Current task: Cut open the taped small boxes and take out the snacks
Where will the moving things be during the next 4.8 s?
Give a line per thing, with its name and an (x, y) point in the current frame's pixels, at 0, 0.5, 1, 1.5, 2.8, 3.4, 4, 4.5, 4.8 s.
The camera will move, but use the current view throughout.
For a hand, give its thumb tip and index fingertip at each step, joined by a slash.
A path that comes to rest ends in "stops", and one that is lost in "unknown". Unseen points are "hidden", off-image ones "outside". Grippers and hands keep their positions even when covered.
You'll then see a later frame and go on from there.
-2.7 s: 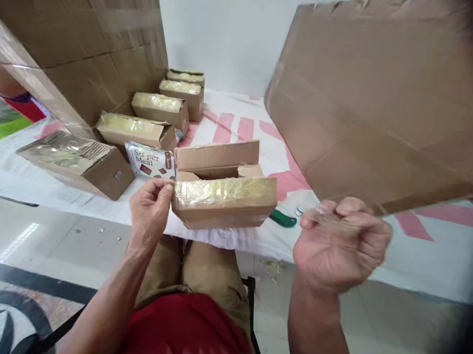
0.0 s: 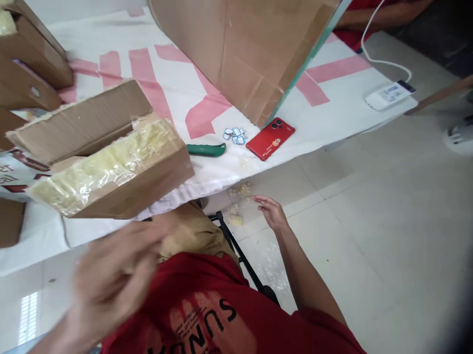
open small cardboard box with yellow tape: (107, 162) (107, 162) (107, 162) (107, 162) (107, 162) (107, 162) (107, 162) (110, 168) (108, 172)
clear tape scrap: (253, 200) (252, 206) (251, 213) (243, 216) (242, 216) hidden hidden hidden hidden
right hand: (259, 202)/(256, 198) (277, 209)/(266, 203) (256, 208)/(256, 209) (245, 217)/(243, 216) (244, 215)/(242, 219) (252, 208)/(250, 207) (203, 123)/(199, 119) (151, 125)/(149, 125) (158, 132)/(144, 139)

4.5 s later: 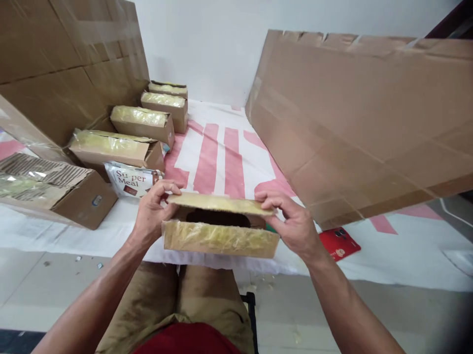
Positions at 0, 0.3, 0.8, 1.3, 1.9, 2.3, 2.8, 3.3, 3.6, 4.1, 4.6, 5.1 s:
left hand: (181, 200)/(177, 196) (174, 214)/(178, 198) (165, 220)/(171, 218) (168, 215)/(175, 210) (184, 207)/(199, 196) (188, 204)/(200, 194) (187, 199)/(200, 194) (189, 203)/(205, 194) (191, 205)/(208, 196) (189, 202)/(206, 192) (191, 201)/(208, 192) (190, 211)/(202, 197)
right hand: (262, 209)/(263, 210) (268, 219)/(260, 222) (261, 227)/(251, 225) (213, 193)/(213, 201) (216, 190)/(216, 199) (220, 196)/(217, 201) (225, 194)/(222, 200) (211, 198)/(211, 193) (208, 195)/(213, 202) (215, 191)/(216, 198) (219, 188)/(219, 195) (224, 197)/(218, 191)

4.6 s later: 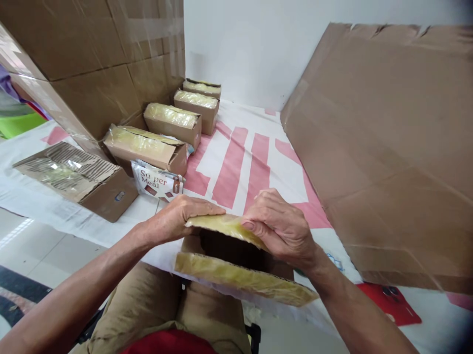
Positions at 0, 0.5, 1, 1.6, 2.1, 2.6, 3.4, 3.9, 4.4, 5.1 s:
open small cardboard box with yellow tape: (236, 258) (231, 257) (232, 258) (210, 260) (200, 262) (207, 271) (196, 289) (191, 284) (195, 282) (203, 305)
yellowish tape strip with cardboard backing: hidden hidden hidden hidden hidden hidden (190, 285) (180, 277) (184, 280) (218, 313)
left hand: (208, 219)/(229, 213) (206, 232)/(221, 220) (205, 262)/(213, 225) (157, 216)/(165, 200) (175, 215)/(191, 189) (168, 246)/(174, 225) (156, 285)/(170, 248) (160, 284)/(170, 249) (171, 292)/(185, 253) (188, 291)/(210, 275)
right hand: (245, 218)/(243, 227) (248, 227)/(241, 216) (240, 201)/(238, 212) (222, 224)/(210, 239) (223, 243)/(205, 258) (211, 253)/(198, 242) (202, 300)/(190, 300) (176, 300)/(184, 288) (196, 284)/(188, 292) (231, 308)/(215, 316)

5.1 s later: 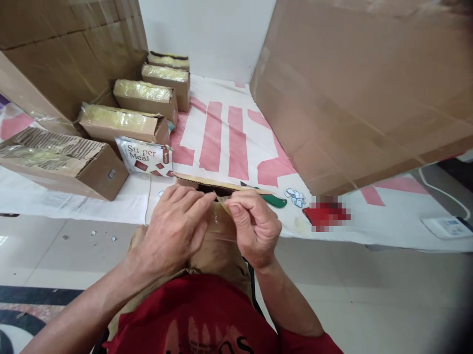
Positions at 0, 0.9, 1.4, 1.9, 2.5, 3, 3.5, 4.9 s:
open small cardboard box with yellow tape: (213, 211) (216, 199) (224, 203) (224, 203) (224, 203) (224, 203) (214, 188) (221, 184)
small box with torn corrugated top: (63, 163) (63, 163) (63, 163) (63, 163) (63, 163) (63, 163) (63, 163) (72, 168)
yellowish tape strip with cardboard backing: (224, 206) (338, 222) (307, 214) (270, 251) (284, 271) hidden hidden hidden
left hand: (201, 209)/(214, 197) (217, 185)/(213, 184) (274, 235)/(282, 219) (275, 237)/(265, 233) (279, 267)/(271, 244) (173, 241)/(174, 232) (176, 199)/(175, 192) (104, 159)/(113, 152)
right hand: (232, 203)/(223, 207) (406, 219)/(384, 219) (353, 186)/(328, 188) (285, 271)/(273, 267) (296, 266)/(290, 261) (297, 242)/(290, 234) (255, 219)/(254, 202) (165, 156)/(171, 151)

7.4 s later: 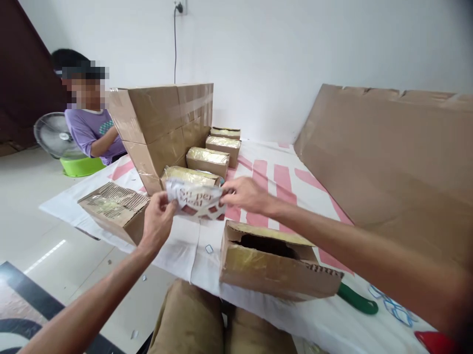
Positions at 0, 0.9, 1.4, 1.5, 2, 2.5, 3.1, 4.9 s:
open small cardboard box with yellow tape: (277, 263) (277, 263) (277, 263) (277, 263) (277, 263) (215, 193) (197, 183) (197, 183)
small box with torn corrugated top: (115, 210) (115, 210) (115, 210) (115, 210) (115, 210) (115, 210) (115, 210) (247, 254)
white Super Meal snack packet: (196, 199) (189, 203) (206, 180) (209, 177) (213, 177) hidden hidden hidden
small taped cardboard box: (191, 180) (193, 186) (210, 167) (212, 166) (210, 161) stops
small taped cardboard box: (208, 161) (208, 161) (208, 161) (223, 148) (219, 146) stops
left hand: (176, 199)/(174, 197) (197, 212)/(178, 198) (214, 187)/(196, 176) (216, 184)/(199, 173) (206, 239)/(207, 226) (192, 206)/(189, 199) (191, 230)/(188, 217) (212, 236)/(211, 228)
right hand: (224, 199)/(220, 200) (294, 197)/(287, 202) (357, 233)/(352, 237) (355, 240)/(352, 241) (328, 308)/(313, 261) (231, 213)/(236, 196) (211, 244)/(205, 241) unknown

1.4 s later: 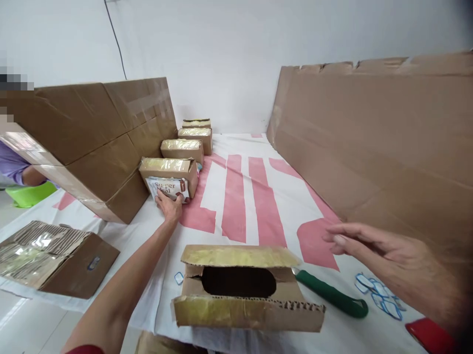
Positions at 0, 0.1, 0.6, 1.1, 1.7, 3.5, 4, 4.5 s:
open small cardboard box with yellow tape: (245, 290) (245, 290) (245, 290) (168, 210) (149, 200) stops
small box with torn corrugated top: (53, 259) (53, 259) (53, 259) (53, 259) (53, 259) (220, 273) stops
green utility knife: (331, 294) (331, 294) (331, 294) (331, 294) (331, 294) (331, 294) (331, 294) (315, 281)
left hand: (181, 195)/(159, 187) (183, 192)/(161, 183) (166, 269)/(171, 249) (146, 230)/(144, 221) (150, 259)/(150, 241) (159, 275)/(169, 255) (157, 292)/(159, 258) (186, 287)/(186, 254)
right hand: (330, 235)/(326, 237) (329, 242)/(327, 240) (311, 331)/(291, 267) (193, 229)/(201, 205) (179, 270)/(173, 266) unknown

